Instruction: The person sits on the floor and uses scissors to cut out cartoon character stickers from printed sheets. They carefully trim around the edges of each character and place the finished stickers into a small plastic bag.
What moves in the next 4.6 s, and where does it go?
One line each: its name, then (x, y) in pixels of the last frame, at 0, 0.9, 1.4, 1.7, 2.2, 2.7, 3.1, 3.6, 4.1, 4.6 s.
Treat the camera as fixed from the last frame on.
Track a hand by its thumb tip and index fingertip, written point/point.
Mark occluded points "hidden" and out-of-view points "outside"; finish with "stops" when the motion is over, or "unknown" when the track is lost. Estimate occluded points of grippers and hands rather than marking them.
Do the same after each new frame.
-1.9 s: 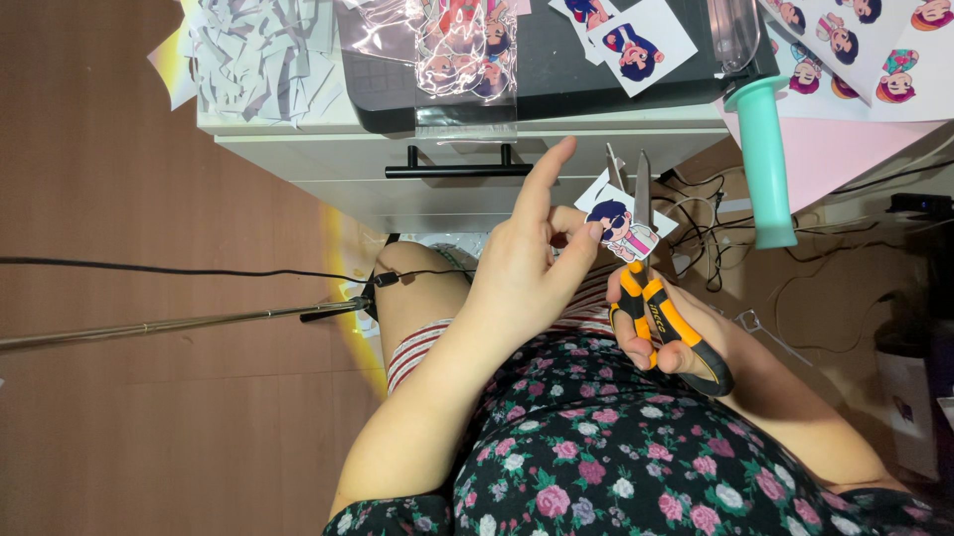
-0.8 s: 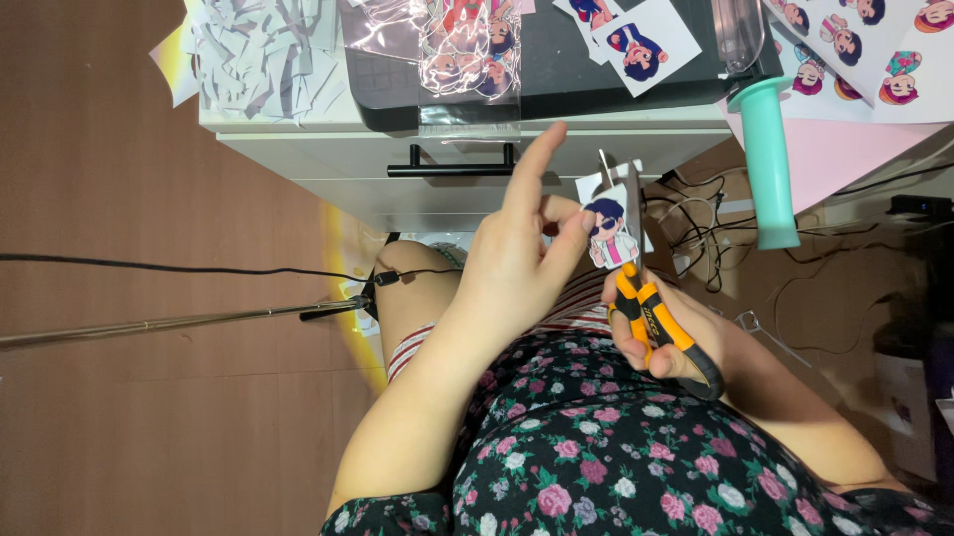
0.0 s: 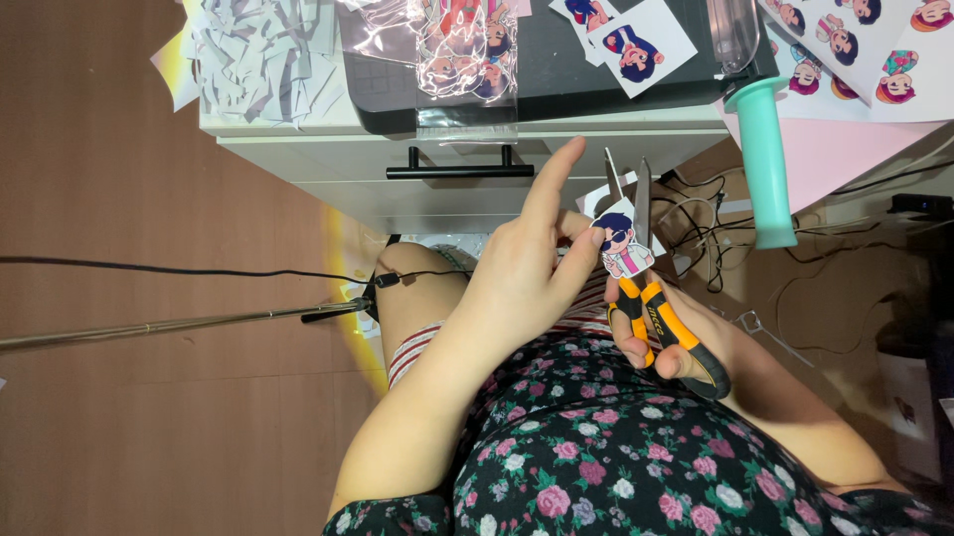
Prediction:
sticker of character with sunglasses: (620, 243) (623, 239) (607, 235) (598, 235) (608, 251) (606, 251) (617, 251) (632, 253) (608, 249) (589, 241)
left hand: (594, 236)/(579, 142) (592, 235)/(571, 141) (581, 222)/(562, 131) (577, 218)/(555, 125) (590, 229)/(576, 134) (588, 229)/(578, 137) (592, 237)/(581, 145) (601, 247)/(589, 159) (585, 234)/(566, 141) (575, 221)/(552, 130)
right hand: (668, 369)/(605, 305) (657, 360)/(610, 301) (649, 359)/(608, 307) (638, 358)/(607, 310) (657, 371)/(599, 308) (658, 369)/(602, 307) (664, 368)/(603, 303) (661, 363)/(607, 303) (660, 364)/(604, 303) (642, 296)/(610, 314)

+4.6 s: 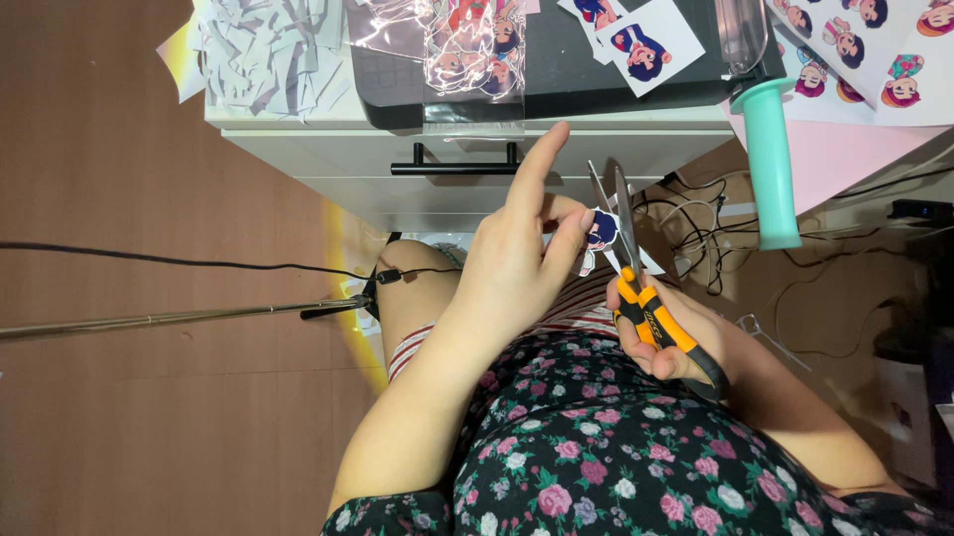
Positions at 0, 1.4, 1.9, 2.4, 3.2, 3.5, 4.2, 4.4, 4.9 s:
sticker of character with sunglasses: (595, 240) (594, 242) (590, 240) (581, 233) (577, 234) (574, 234) (590, 247) (592, 247) (598, 252)
left hand: (582, 220)/(560, 127) (586, 244)/(557, 141) (583, 237)/(553, 137) (577, 230)/(543, 130) (572, 228)/(545, 131) (573, 225)/(541, 129) (590, 244)/(572, 140) (589, 243)/(570, 141) (594, 248)/(575, 149)
right hand: (645, 296)/(613, 314) (652, 360)/(609, 313) (647, 278)/(612, 313) (641, 361)/(609, 317) (644, 369)/(607, 317) (644, 370)/(609, 318) (662, 381)/(600, 311) stops

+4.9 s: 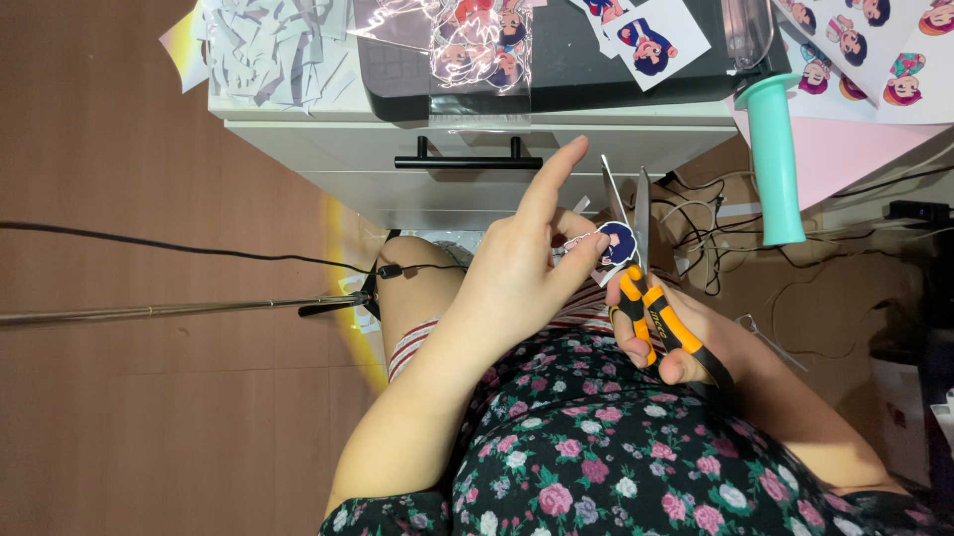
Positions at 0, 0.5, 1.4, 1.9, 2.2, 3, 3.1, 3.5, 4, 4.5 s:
orange and black scissors: (635, 278) (636, 277) (644, 241) (662, 13) (643, 35) (619, 6) stops
sticker of character with sunglasses: (602, 246) (605, 246) (567, 214) (512, 154) (523, 157) (558, 182) (558, 183) (552, 184) (539, 165) (560, 214)
small clear plastic bag of stickers: (480, 51) (480, 51) (480, 51) (480, 51) (480, 51) (480, 51) (480, 51) (489, 36) (524, 78) (525, 141)
left hand: (599, 242)/(581, 143) (601, 243)/(584, 143) (547, 208)/(536, 144) (506, 161)/(469, 125) (507, 156)/(460, 115) (548, 181)/(520, 118) (544, 174)/(523, 121) (457, 114)/(461, 102) (511, 175)/(545, 154) (499, 144)/(507, 155)
right hand: (670, 371)/(609, 310) (666, 369)/(611, 310) (643, 340)/(620, 235) (669, 111)/(705, 30) (678, 102)/(685, 24) (570, 168)/(563, 162) (572, 171)/(565, 165) (576, 172)/(559, 168) (554, 129)/(538, 143) (567, 177)/(564, 186)

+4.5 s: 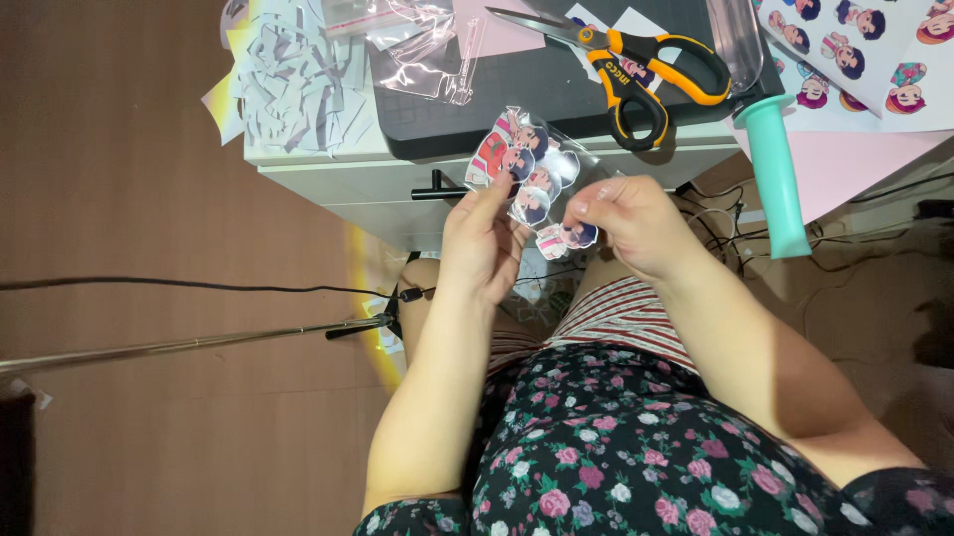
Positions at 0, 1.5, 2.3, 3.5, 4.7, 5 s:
sticker of character with sunglasses: (566, 237) (581, 214) (575, 213) (589, 214) (581, 210) (583, 208)
small clear plastic bag of stickers: (529, 171) (548, 221) (548, 223) (540, 224) (550, 222) (553, 225)
left hand: (504, 176)/(513, 185) (535, 218)/(536, 232) (540, 228)/(544, 218) (524, 227)/(528, 217) (540, 229)/(540, 214) (546, 234)/(548, 220)
right hand: (571, 202)/(568, 211) (596, 222)/(640, 178) (587, 223)/(620, 176) (605, 225)/(650, 185) (579, 226)/(625, 173) (583, 216)/(624, 174)

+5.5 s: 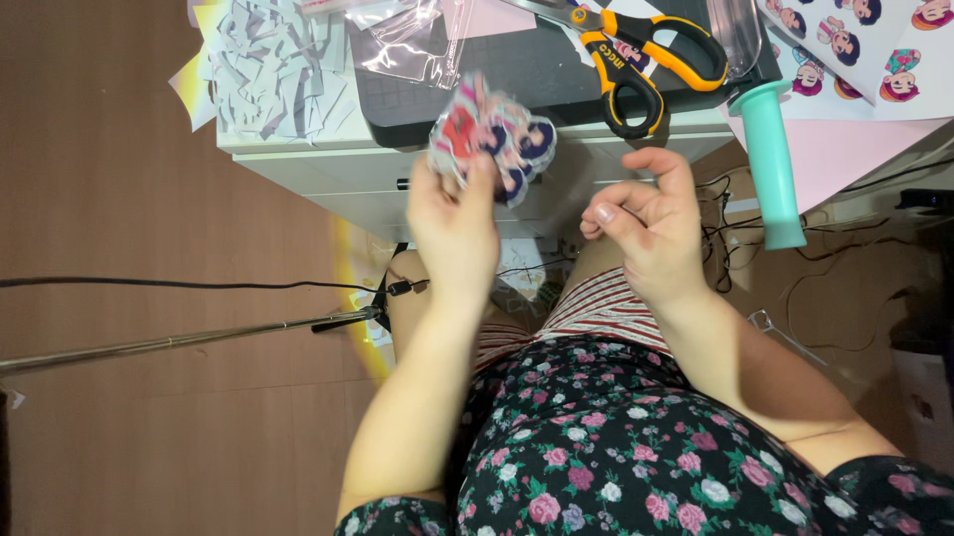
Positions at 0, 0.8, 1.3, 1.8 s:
orange and black scissors: (599, 30) (602, 25) (604, 33) (783, 101)
small clear plastic bag of stickers: (492, 144) (455, 55) (447, 51) (456, 61)
left hand: (481, 156)/(461, 137) (467, 74)/(463, 38) (524, 88)/(506, 37) (620, 80)/(630, 84)
right hand: (598, 205)/(630, 160) (652, 90)/(660, 45) (640, 102)/(654, 41) (691, 194)/(701, 123)

